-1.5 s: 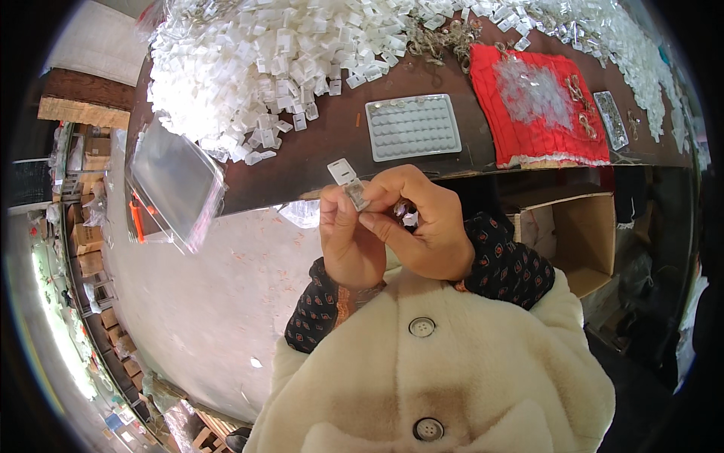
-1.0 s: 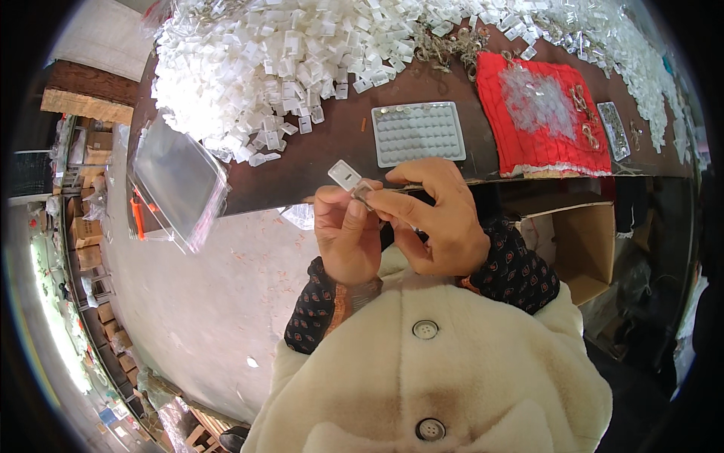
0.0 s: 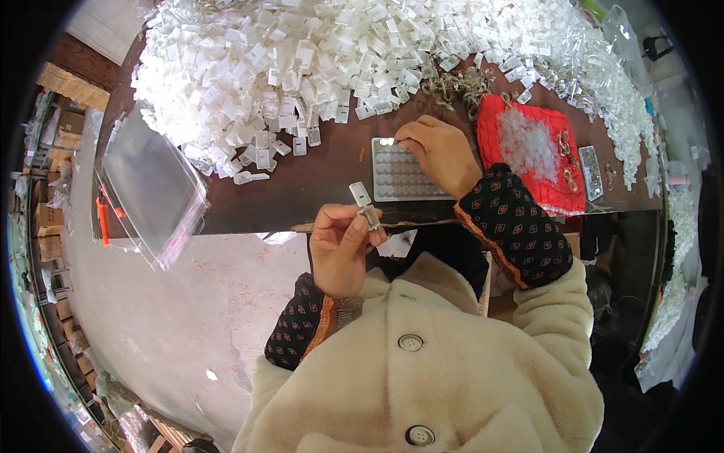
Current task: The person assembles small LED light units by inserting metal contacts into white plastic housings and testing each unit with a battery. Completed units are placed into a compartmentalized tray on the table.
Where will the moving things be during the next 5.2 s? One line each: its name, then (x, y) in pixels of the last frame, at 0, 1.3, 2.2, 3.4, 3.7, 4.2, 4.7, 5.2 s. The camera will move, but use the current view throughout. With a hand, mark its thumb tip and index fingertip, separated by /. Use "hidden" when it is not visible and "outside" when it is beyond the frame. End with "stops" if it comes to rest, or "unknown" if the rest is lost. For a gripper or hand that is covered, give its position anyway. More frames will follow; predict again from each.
white hinged plastic housing: (365, 206) (368, 204) (368, 203) (370, 202) (368, 202) (368, 203) (370, 205) (389, 223)
left hand: (356, 221)/(354, 211) (362, 227)/(359, 216) (357, 218)/(358, 207) (355, 216)/(358, 205) (357, 218)/(356, 207) (357, 221)/(355, 209) (363, 220)/(364, 213) (371, 222)/(371, 219)
right hand: (404, 143)/(403, 140) (389, 231)/(372, 219) (427, 149)/(427, 144) (419, 167)/(417, 161) (420, 168)/(411, 157) (400, 192)/(396, 182) (395, 217)/(388, 212) (404, 221)/(391, 202)

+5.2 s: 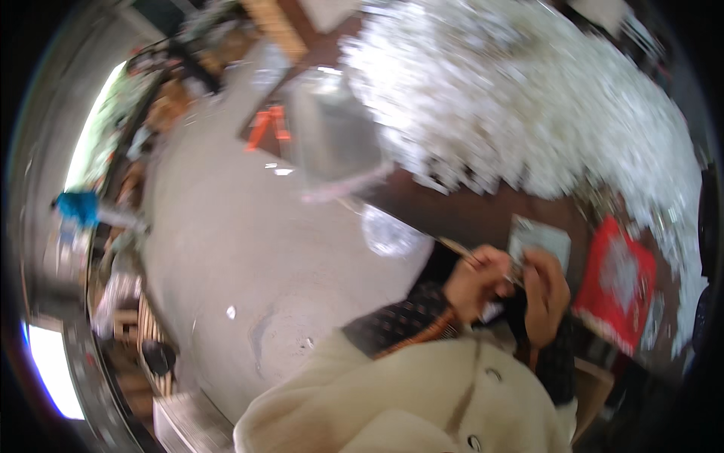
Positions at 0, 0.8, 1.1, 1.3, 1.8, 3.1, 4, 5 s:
white hinged plastic housing: (514, 270) (509, 278) (507, 275) (507, 271) (517, 269) (527, 247) (566, 230) (528, 235)
left hand: (501, 263)/(501, 262) (491, 270)/(502, 268) (496, 268)/(503, 271) (491, 263)/(504, 263) (502, 267)/(505, 263) (517, 248)/(521, 241) (562, 236)/(558, 232) (518, 225)/(526, 225)
right hand: (527, 272)/(525, 254) (514, 290)/(521, 285) (511, 287)/(519, 281) (515, 293)/(522, 278) (524, 285)/(535, 274) (542, 263)/(545, 258) (573, 230)/(558, 236) (533, 248)/(536, 232)

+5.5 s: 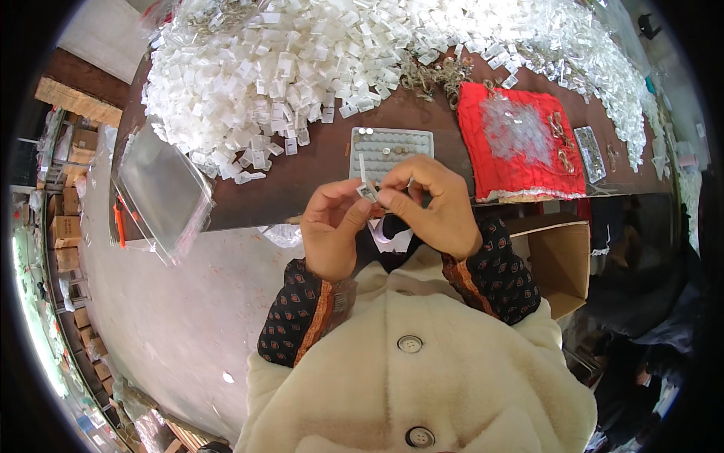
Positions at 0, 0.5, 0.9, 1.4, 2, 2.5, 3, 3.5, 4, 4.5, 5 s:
white hinged plastic housing: (366, 186) (372, 196) (359, 189) (363, 191) (391, 198) (394, 195) (391, 199) (392, 205) (412, 199) (391, 238) (374, 231)
coiled LED wire with circuit board: (408, 189) (390, 209) (401, 214) (412, 213) (567, 159) stops
coiled LED wire with green circuit board: (555, 125) (555, 125) (555, 125) (555, 125) (555, 125) (555, 125) (549, 123) (579, 115) (497, 165) (463, 225) (425, 218)
left hand: (363, 204)/(356, 183) (372, 215)/(361, 192) (351, 211)/(352, 188) (354, 212)/(354, 188) (379, 215)/(384, 195) (384, 210)/(388, 192) (380, 212)/(385, 194) (390, 214)/(404, 191) (443, 207)/(442, 182) (419, 229)/(423, 204) (409, 231)/(407, 212)
right hand: (388, 196)/(392, 185) (392, 205)/(392, 197) (420, 186)/(409, 177) (419, 191)/(409, 182) (575, 135)/(576, 135) (570, 128)/(573, 125) (551, 116)/(556, 114) (585, 110)/(586, 109) (518, 161)/(518, 153) (500, 207)/(461, 185) (437, 229)/(442, 217)

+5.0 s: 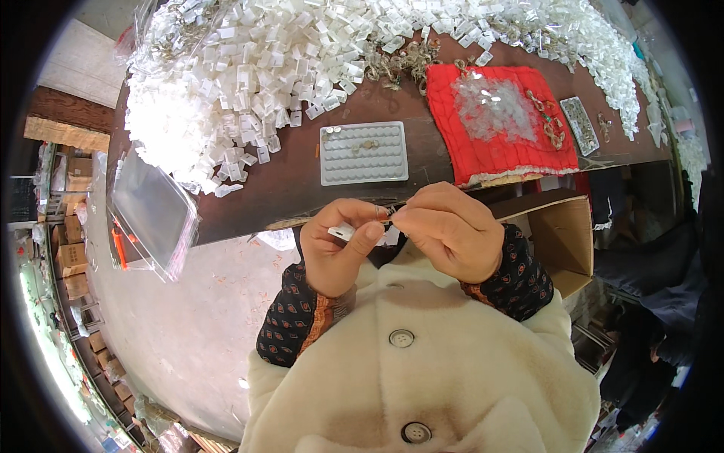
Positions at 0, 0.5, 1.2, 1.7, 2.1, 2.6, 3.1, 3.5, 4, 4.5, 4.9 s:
white hinged plastic housing: (342, 232) (341, 230) (355, 191) (359, 191) (357, 200) (348, 200) (339, 197) (342, 197) (343, 199) (337, 194) (303, 188)
coiled LED wire with green circuit board: (391, 214) (384, 215) (397, 205) (398, 208) (395, 217) (391, 238) (373, 233) (373, 235) (376, 238) (373, 235) (347, 215)
left hand: (377, 228)/(374, 209) (374, 226)/(374, 213) (355, 198)/(365, 171) (363, 211)/(356, 175) (368, 220)/(355, 185) (361, 222)/(336, 203) (346, 218)/(327, 210) (348, 216)/(331, 210) (353, 219)/(330, 211) (336, 215)/(328, 204) (304, 202)/(299, 191)
right hand: (404, 224)/(404, 213) (405, 223)/(395, 207) (402, 204)/(398, 193) (391, 205)/(388, 192) (388, 211)/(385, 199) (376, 226)/(368, 205) (374, 222)/(375, 193) (368, 220)/(371, 190) (373, 218)/(377, 187) (363, 222)/(366, 197) (401, 175)/(395, 161)

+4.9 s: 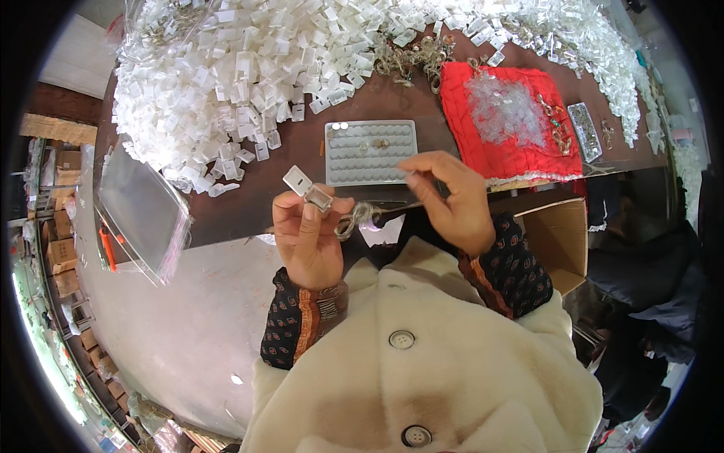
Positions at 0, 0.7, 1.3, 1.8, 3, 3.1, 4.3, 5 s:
white hinged plastic housing: (309, 190) (333, 185) (334, 183) (341, 184) (341, 184) (341, 183) (357, 193) (347, 192)
coiled LED wire with green circuit board: (356, 220) (351, 228) (349, 228) (357, 227) (354, 228) (354, 228) (361, 243) (346, 245)
left hand: (310, 206)/(304, 194) (325, 201)/(325, 191) (326, 200)/(324, 189) (330, 201)/(329, 189) (332, 201)/(329, 188) (332, 201)/(329, 188) (341, 207)/(345, 196) (328, 205)/(337, 193)
right hand: (414, 179)/(408, 163) (388, 151)/(384, 140) (388, 152)/(379, 142) (382, 153)/(369, 142) (383, 173)/(375, 156) (386, 166)/(380, 151) (369, 203)/(351, 185) (366, 209)/(357, 181)

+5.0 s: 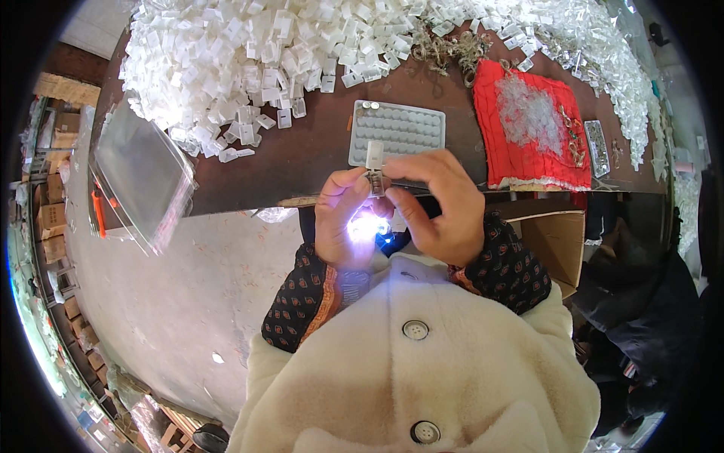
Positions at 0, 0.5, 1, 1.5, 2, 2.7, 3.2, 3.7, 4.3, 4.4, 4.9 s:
white hinged plastic housing: (376, 171) (386, 185) (384, 191) (386, 189) (392, 185) (409, 191) (392, 193) (383, 192) (415, 203) (419, 206) (414, 210)
coiled LED wire with green circuit board: (369, 226) (382, 233) (388, 243) (387, 237) (395, 230) (412, 239) (395, 243) (384, 239) (413, 245) (414, 248) (401, 250)
coiled silver LED wire: (568, 120) (568, 120) (568, 120) (568, 120) (558, 119) (504, 117) (479, 126) (481, 133) stops
left hand: (355, 182)/(365, 171) (361, 188)/(375, 176) (363, 188)/(386, 176) (366, 184)/(379, 185) (377, 180)/(384, 179) (388, 187)/(399, 185) (371, 192)/(381, 180) (362, 186)/(377, 182) (395, 201)/(400, 186) (400, 204)/(404, 188) (401, 210)/(403, 192)
right hand: (399, 190)/(397, 159) (397, 189)/(399, 174) (399, 206)/(400, 192) (519, 140)/(520, 128) (569, 118)/(567, 111) (522, 135)/(528, 130) (478, 146)/(478, 137) (532, 160)/(535, 153) (504, 177)/(506, 170) (480, 193)/(478, 185) (431, 210)/(437, 194)

